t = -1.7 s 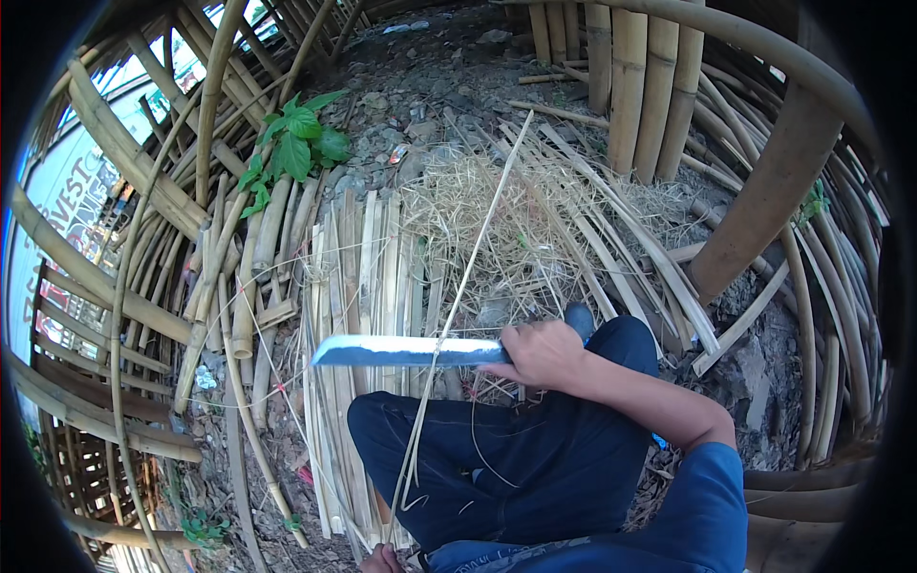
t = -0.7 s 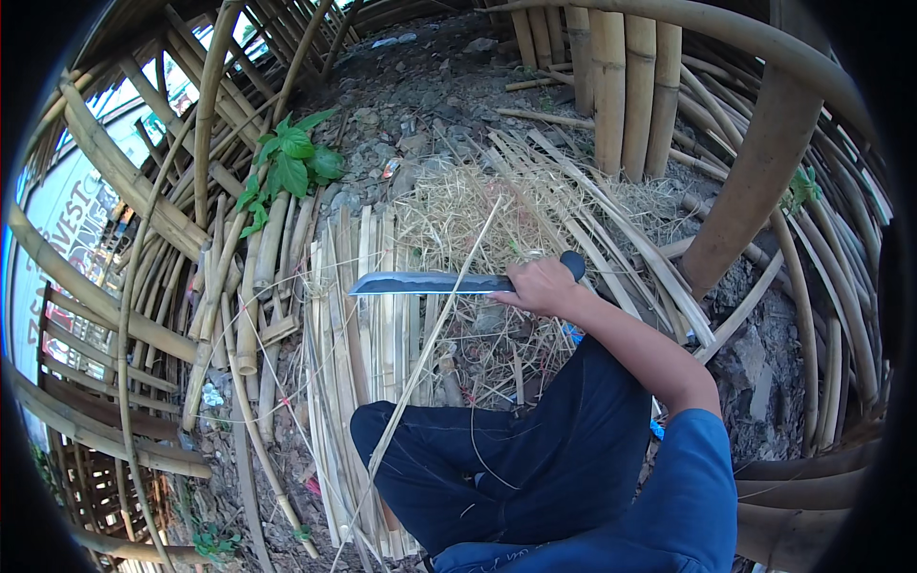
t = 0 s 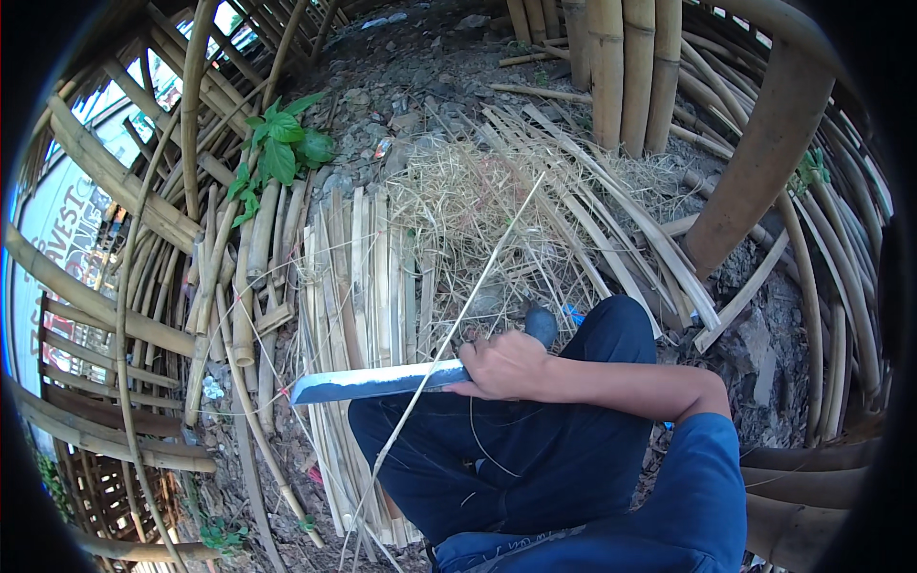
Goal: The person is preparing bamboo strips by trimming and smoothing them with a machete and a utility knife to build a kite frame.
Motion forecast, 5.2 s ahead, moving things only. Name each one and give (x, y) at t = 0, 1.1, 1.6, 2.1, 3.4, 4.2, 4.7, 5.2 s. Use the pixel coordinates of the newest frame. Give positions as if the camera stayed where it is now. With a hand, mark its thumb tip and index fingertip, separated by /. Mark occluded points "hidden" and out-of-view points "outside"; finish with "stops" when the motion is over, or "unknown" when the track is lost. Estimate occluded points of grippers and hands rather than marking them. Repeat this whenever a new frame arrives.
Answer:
machete with black handle: (423, 377) (556, 152) (496, 206) (393, 410) (421, 390) (460, 288) (487, 239) (470, 263)
long thin bamboo strip: (426, 380) (321, 378) (330, 317) (429, 315) (443, 306) (446, 315) (435, 340) hidden
left hand: (326, 545)/(325, 551) (307, 557)/(313, 569) (355, 504)/(373, 529) (411, 460)/(415, 501) (388, 517)/(390, 557) (368, 549)/outside (363, 571)/outside unknown
right hand: (452, 386)/(486, 355) (565, 170)/(597, 174) (518, 253)/(534, 272) (454, 422)/(485, 388) (474, 387)/(507, 354) (512, 302)/(544, 286) (519, 269)/(550, 264) (519, 260)/(551, 256)

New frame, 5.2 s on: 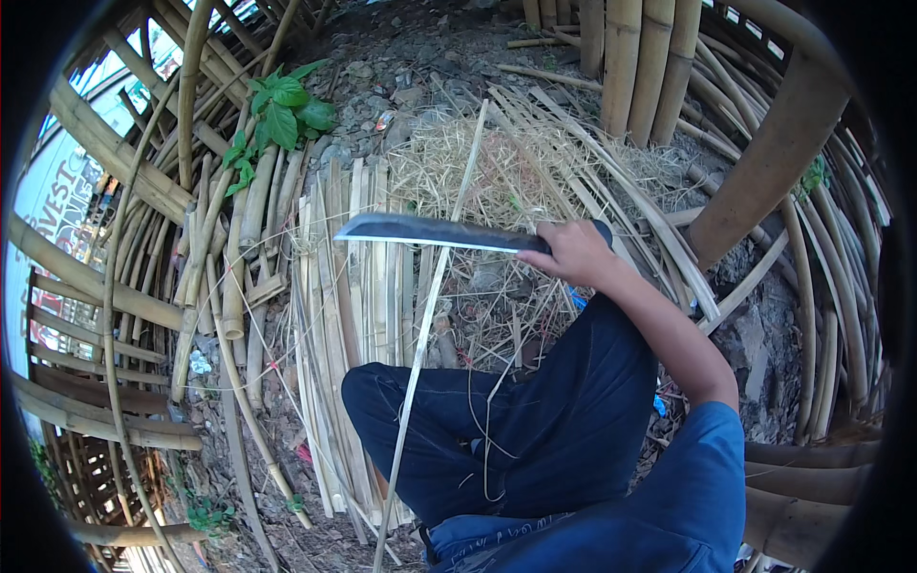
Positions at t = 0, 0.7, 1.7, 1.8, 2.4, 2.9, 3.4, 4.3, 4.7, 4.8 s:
machete with black handle: (473, 238) (506, 194) (549, 220) stops
long thin bamboo strip: hidden hidden (411, 365) (448, 382) (453, 368) (382, 370) (360, 352) (338, 381) (329, 384) (328, 386)
right hand: (524, 238)/(555, 236) (538, 214)/(567, 220) (497, 177)/(496, 198) (509, 161)/(478, 187) (588, 185)/(533, 181) (599, 168)/(594, 175) (582, 187)/(580, 193) (481, 255)/(473, 265) (456, 256)/(450, 266) (453, 258)/(447, 267)

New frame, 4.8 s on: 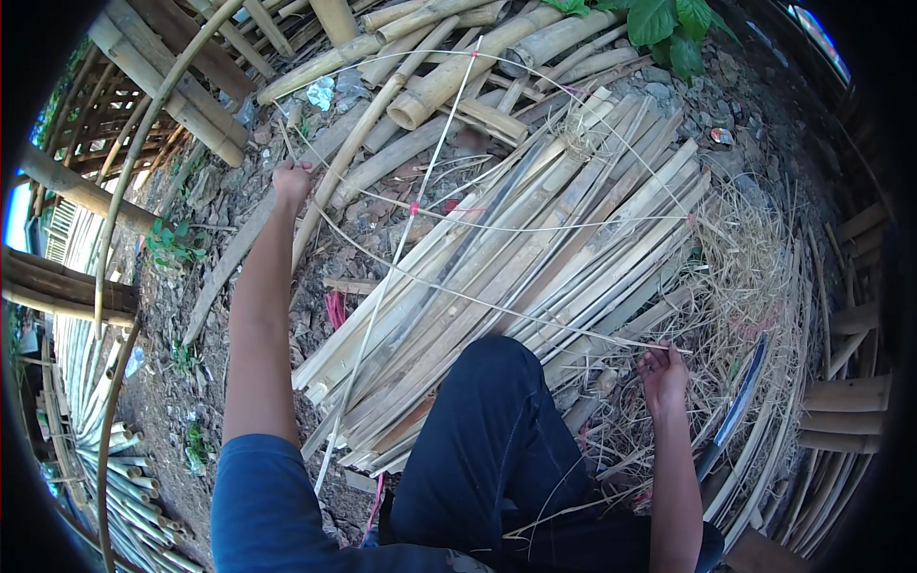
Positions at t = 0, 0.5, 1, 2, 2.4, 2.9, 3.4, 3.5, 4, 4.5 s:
long thin bamboo strip: (451, 292) (457, 295) (449, 309) (442, 307) (436, 289) (419, 286) (428, 287) (429, 286) (424, 277) (409, 298)
left hand: (298, 162)/(307, 165) (299, 168)/(307, 171) (289, 179)/(298, 183) (288, 181)/(297, 188) (286, 182)/(295, 187) (275, 184)/(283, 189) (284, 176)/(294, 186) (286, 174)/(294, 183) (277, 164)/(285, 172) (273, 166)/(281, 174)
right hand: (675, 346)/(662, 343) (680, 337)/(666, 335) (676, 340)/(661, 339) (671, 292)/(656, 288) (658, 257)/(657, 251) (636, 242)/(637, 234) (641, 241)/(636, 238) (641, 240)/(634, 244) (637, 236)/(627, 242) (619, 259)/(611, 263)

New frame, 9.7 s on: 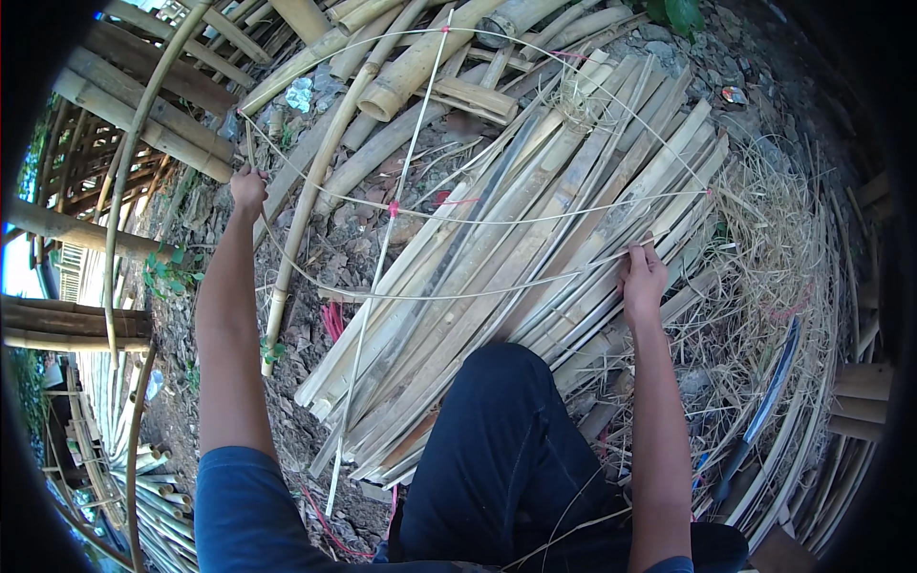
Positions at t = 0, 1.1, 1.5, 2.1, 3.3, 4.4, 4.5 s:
long thin bamboo strip: (405, 298) (396, 298) (394, 301) (399, 302) (400, 299) (544, 337) (570, 351)
left hand: (254, 168)/(264, 171) (255, 168)/(264, 171) (255, 170)/(264, 176) (257, 170)/(267, 174) (256, 170)/(265, 175) (185, 231)/(191, 211) (188, 237)/(194, 216)
right hand: (634, 242)/(626, 242) (629, 230)/(623, 241) (625, 226)/(622, 240) (627, 228)/(624, 241) (629, 226)/(625, 242) (822, 353)/(820, 335) (828, 367)/(828, 348)

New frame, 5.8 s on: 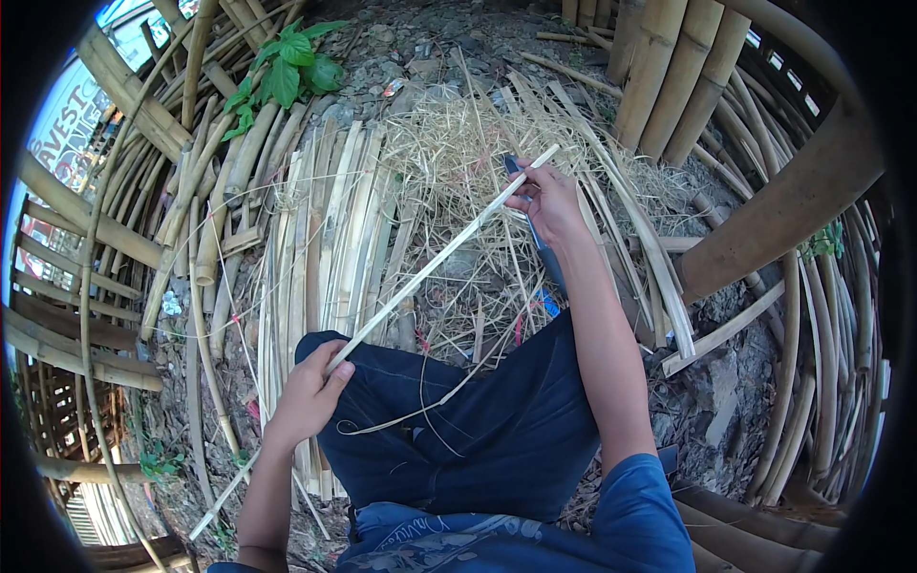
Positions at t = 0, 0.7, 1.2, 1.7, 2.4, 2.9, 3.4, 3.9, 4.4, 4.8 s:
machete with black handle: (545, 251) (545, 251) (541, 235) (552, 207) (573, 208) (423, 317) (401, 353) (412, 325) (477, 220) (566, 158)
long thin bamboo strip: (367, 328) (373, 337) (346, 344) (366, 375) (375, 416) (383, 379) (393, 374) (406, 368) (399, 382) (372, 387)
left hand: (341, 362)/(340, 348) (360, 388)/(365, 386) (337, 391)/(352, 401) (362, 403)/(376, 403) (375, 416)/(384, 426) (363, 440)/(371, 461) (365, 453)/(374, 479) (373, 454)/(381, 480) (357, 470)/(363, 495) (341, 475)/(346, 501)
right hand: (533, 168)/(522, 164) (441, 217)/(440, 211) (558, 298)/(570, 277) (567, 242)/(577, 242) (597, 298)/(615, 280) (453, 363)/(499, 350) (453, 359)/(497, 339) (465, 349)/(513, 332) (500, 274)/(544, 271) (573, 194)/(600, 218)

